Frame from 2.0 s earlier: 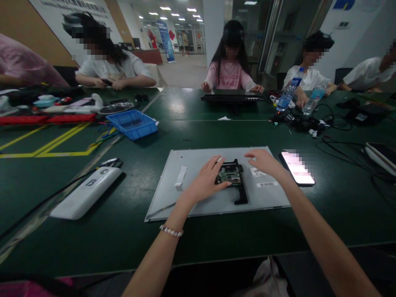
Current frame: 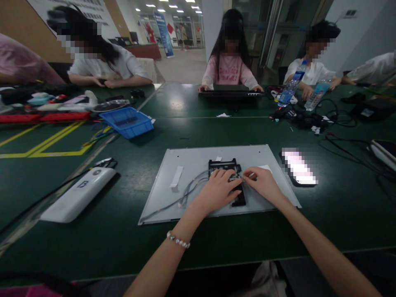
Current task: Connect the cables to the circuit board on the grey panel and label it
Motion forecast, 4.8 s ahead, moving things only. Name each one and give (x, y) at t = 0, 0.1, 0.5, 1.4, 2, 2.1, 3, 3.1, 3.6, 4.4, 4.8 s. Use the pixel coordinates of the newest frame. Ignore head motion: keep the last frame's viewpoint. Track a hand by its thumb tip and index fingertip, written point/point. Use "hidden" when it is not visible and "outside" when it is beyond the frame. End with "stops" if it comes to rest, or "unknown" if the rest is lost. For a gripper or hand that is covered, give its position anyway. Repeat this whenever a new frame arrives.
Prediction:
long white tape strip: (176, 177) (176, 177) (176, 177) (175, 176) (190, 185) (193, 188) (194, 193) (194, 192) (193, 191) (184, 182) (180, 177)
medium white tape strip: (242, 176) (243, 176) (243, 178) (244, 182) (244, 182) (244, 182) (244, 182) (244, 182) (249, 178) (257, 172) (259, 173)
left hand: (239, 191)/(243, 182) (239, 191)/(243, 182) (239, 192)/(244, 182) (179, 174)/(182, 169) (180, 178)/(181, 178) (183, 181)/(184, 182) (191, 193)/(193, 188) (191, 193)/(192, 188) (193, 193)/(192, 185) (180, 187)/(186, 182) (181, 190)/(185, 187)
right hand: (246, 178)/(244, 177) (246, 178)/(244, 177) (250, 178)/(246, 178) (253, 175)/(249, 176) (249, 174)/(242, 168) (238, 182)/(230, 171) (195, 247)/(194, 207) (197, 252)/(195, 210) (232, 204)/(224, 191) (264, 174)/(257, 172) (261, 171)/(253, 165)

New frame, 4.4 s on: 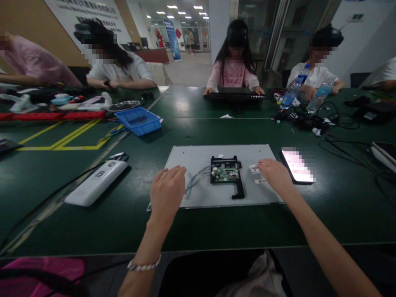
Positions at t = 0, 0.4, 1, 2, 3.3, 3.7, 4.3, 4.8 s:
small white tape piece: (221, 156) (221, 156) (218, 157) (250, 155) (249, 155) (237, 150) (217, 156) (218, 156)
left hand: (184, 177)/(189, 174) (185, 181)/(188, 180) (185, 183)/(189, 178) (208, 171)/(210, 159) (217, 182)/(217, 152) stops
right hand: (261, 170)/(255, 169) (258, 167)/(251, 162) (219, 160)/(218, 159) (255, 157)/(251, 158) (251, 159)/(250, 158) (239, 153)/(237, 152) (221, 158)/(220, 162) (225, 156)/(223, 156)

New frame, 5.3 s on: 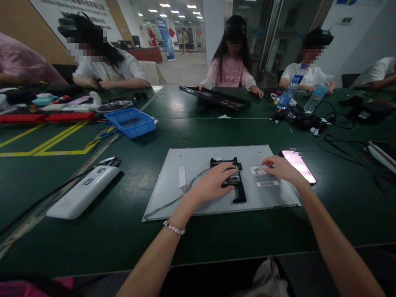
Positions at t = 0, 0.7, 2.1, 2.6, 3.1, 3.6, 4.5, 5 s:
long white tape strip: (182, 177) (182, 177) (182, 177) (184, 176) (188, 186) (192, 187) (198, 189) (209, 193)
medium white tape strip: (263, 168) (245, 174) (245, 177) (245, 177) (245, 177) (245, 177) (257, 169) (265, 167)
left hand: (232, 188)/(239, 172) (235, 185)/(241, 169) (223, 174)/(228, 162) (184, 186)/(186, 178) (197, 194)/(201, 191) (196, 189)/(196, 187) (197, 192)/(194, 176) (202, 196)/(204, 189)
right hand: (266, 170)/(263, 166) (249, 175)/(247, 173) (255, 169)/(251, 169) (257, 169)/(252, 169) (257, 170)/(253, 170) (253, 173)/(249, 172) (258, 171)/(258, 171) (262, 165)/(258, 159)

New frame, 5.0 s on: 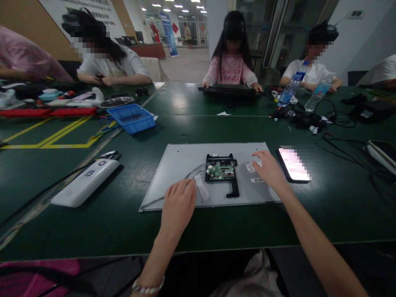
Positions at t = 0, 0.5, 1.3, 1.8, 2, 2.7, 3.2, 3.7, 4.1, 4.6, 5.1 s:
long white tape strip: (202, 187) (200, 183) (174, 168) stops
small white tape piece: (215, 155) (215, 155) (218, 154) (242, 152) (241, 152) (241, 152) (242, 153) (237, 148) (213, 155) stops
left hand: (194, 190)/(197, 183) (203, 201)/(208, 196) (180, 177)/(180, 182) (180, 175)/(182, 174) (190, 171)/(192, 164) (216, 167)/(215, 153) (218, 175)/(213, 152) (219, 179)/(212, 151) stops
right hand: (255, 162)/(252, 156) (251, 160)/(247, 156) (221, 153)/(217, 154) (251, 156)/(242, 153) (253, 160)/(247, 156) (257, 162)/(255, 162) (244, 156)/(241, 152) (239, 151)/(236, 150) (217, 156)/(214, 158) (216, 158)/(214, 160) (247, 158)/(244, 154)

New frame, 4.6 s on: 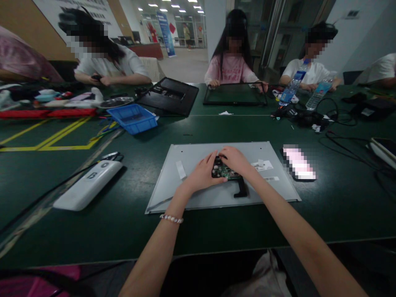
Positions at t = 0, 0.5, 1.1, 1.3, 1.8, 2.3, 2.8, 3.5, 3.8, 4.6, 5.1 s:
long white tape strip: (181, 169) (181, 169) (181, 169) (181, 169) (181, 169) (181, 169) (181, 169) (182, 177) (186, 177) (194, 177) (201, 185)
medium white tape strip: (265, 164) (265, 164) (261, 164) (253, 164) (245, 171) (244, 171) (245, 170) (246, 173) stops
left hand: (226, 180)/(218, 150) (227, 177)/(219, 147) (232, 177)/(234, 156) (234, 177)/(239, 160) (240, 181)/(245, 170) (240, 181)/(244, 174) (240, 182)/(245, 174) (185, 182)/(188, 174) (189, 181)/(192, 183) (197, 184)/(197, 183) (203, 186)/(198, 178)
right hand: (222, 157)/(220, 159) (253, 157)/(249, 153) (265, 162)/(264, 161) (256, 166)/(255, 166) (248, 172)/(245, 170) (246, 173)/(244, 172) (247, 170)/(245, 171) (249, 165)/(246, 166) (250, 166)/(246, 167) (250, 170)/(245, 168) (247, 175)/(244, 173)

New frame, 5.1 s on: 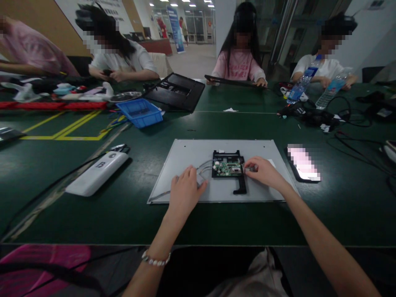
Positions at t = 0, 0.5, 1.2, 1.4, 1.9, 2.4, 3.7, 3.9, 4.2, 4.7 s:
long white tape strip: (200, 179) (200, 177) (188, 161) stops
medium white tape strip: (247, 170) (262, 160) (270, 163) stops
small white tape piece: (221, 151) (221, 151) (221, 151) (221, 151) (236, 150) (252, 149) (250, 150) (250, 149) (251, 150) (222, 150)
left hand: (203, 180)/(198, 172) (203, 180)/(201, 173) (187, 169)/(189, 167) (191, 167)/(192, 165) (198, 161)/(200, 158) (226, 161)/(225, 147) (220, 160)/(216, 148) (223, 164)/(218, 148) (227, 175)/(220, 148) (226, 175)/(220, 148)
right hand: (247, 172)/(244, 170) (261, 161)/(260, 162) (254, 156)/(250, 150) (235, 155)/(231, 149) (238, 147)/(234, 147) (259, 153)/(253, 149) (254, 154)/(251, 150) (255, 152)/(251, 152) (255, 150)/(251, 150) (227, 150)/(224, 152)

